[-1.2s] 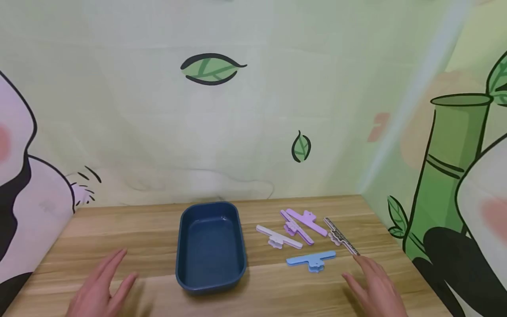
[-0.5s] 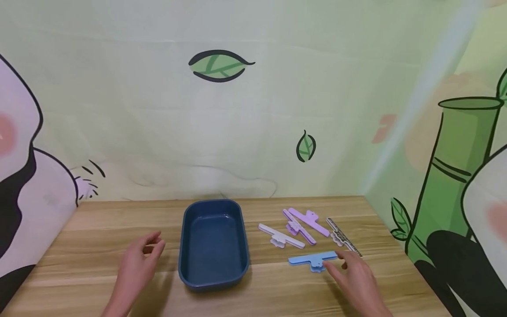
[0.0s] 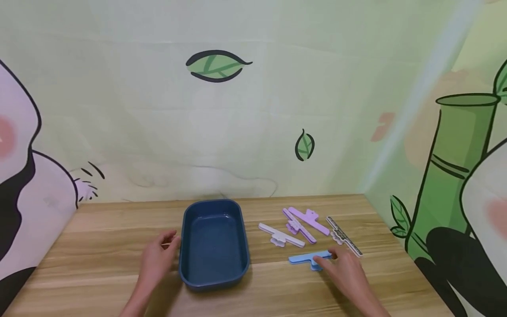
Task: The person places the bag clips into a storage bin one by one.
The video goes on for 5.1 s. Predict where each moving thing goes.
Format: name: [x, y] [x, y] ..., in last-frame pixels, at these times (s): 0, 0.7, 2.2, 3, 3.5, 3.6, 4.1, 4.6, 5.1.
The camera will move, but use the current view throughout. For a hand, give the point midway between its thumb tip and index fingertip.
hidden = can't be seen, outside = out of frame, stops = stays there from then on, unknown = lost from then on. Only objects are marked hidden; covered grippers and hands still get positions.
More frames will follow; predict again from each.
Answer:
blue bag clip: [314, 258] [312, 258] [318, 241] [325, 214] [315, 214] [312, 214] [295, 213] [277, 212] [253, 215]
right hand: [313, 247] [306, 253] [313, 237] [319, 212] [311, 210] [308, 211] [292, 209] [275, 207] [253, 211]

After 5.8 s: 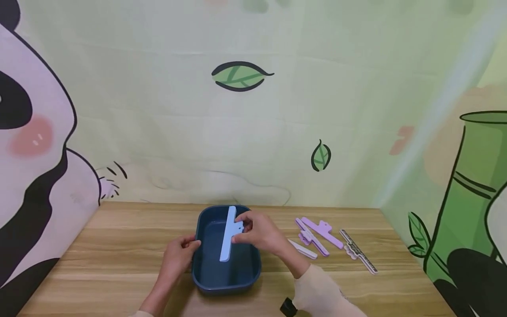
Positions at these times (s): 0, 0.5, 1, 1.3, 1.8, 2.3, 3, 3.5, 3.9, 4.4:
blue bag clip: [230, 232] [222, 232] [221, 235] [219, 239] [214, 249] [210, 251] stops
right hand: [233, 225] [225, 226] [224, 227] [221, 231] [215, 239] [211, 241] [214, 234] [233, 224] [254, 218] [285, 218]

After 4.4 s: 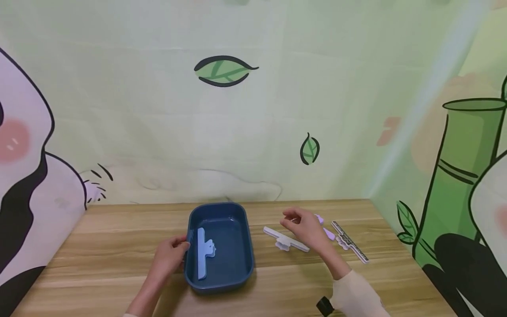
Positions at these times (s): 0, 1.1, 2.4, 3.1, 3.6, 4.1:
brown patterned bag clip: [349, 241] [349, 241] [349, 241] [349, 236] [351, 230] [353, 230]
right hand: [277, 213] [336, 222] [335, 235] [333, 230] [337, 226] [340, 227]

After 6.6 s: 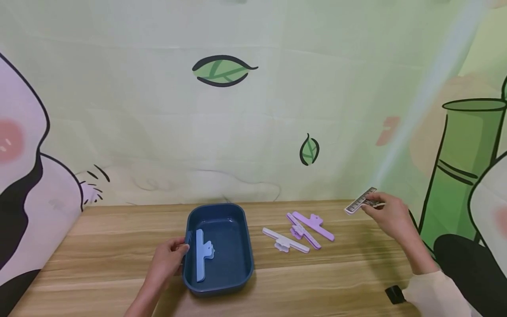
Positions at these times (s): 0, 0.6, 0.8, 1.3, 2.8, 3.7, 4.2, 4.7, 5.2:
brown patterned bag clip: [362, 201] [334, 201] [325, 203] [302, 207] [244, 228] [228, 241] [225, 246] [222, 248] [225, 252]
right hand: [352, 199] [327, 200] [319, 201] [299, 205] [242, 223] [227, 232] [222, 236] [218, 237] [222, 229]

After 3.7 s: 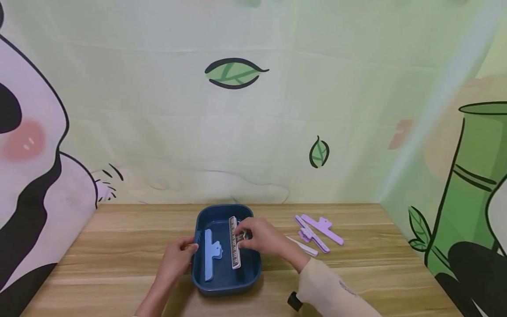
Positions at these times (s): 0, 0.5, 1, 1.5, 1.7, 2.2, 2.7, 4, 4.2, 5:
brown patterned bag clip: [236, 241] [233, 246] [230, 249] [233, 252] stops
right hand: [235, 233] [230, 236] [226, 237] [231, 229] [232, 228] [244, 225] [261, 222] [287, 237] [286, 238] [281, 238]

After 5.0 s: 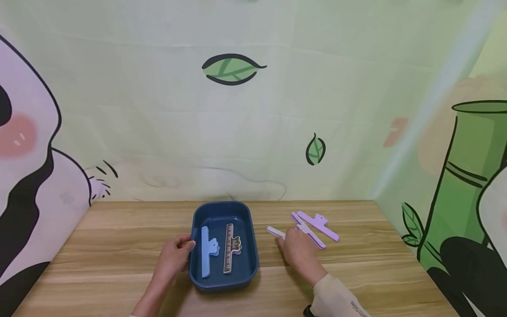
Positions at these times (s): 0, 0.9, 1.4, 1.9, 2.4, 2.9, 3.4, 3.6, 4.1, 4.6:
white bag clip: [289, 238] [286, 240] [287, 243] [289, 234] [296, 224] [302, 216] [306, 211] [307, 210] [309, 209] [302, 213]
right hand: [278, 235] [280, 237] [283, 236] [287, 229] [293, 218] [299, 211] [303, 207] [305, 206] [306, 206] [299, 208]

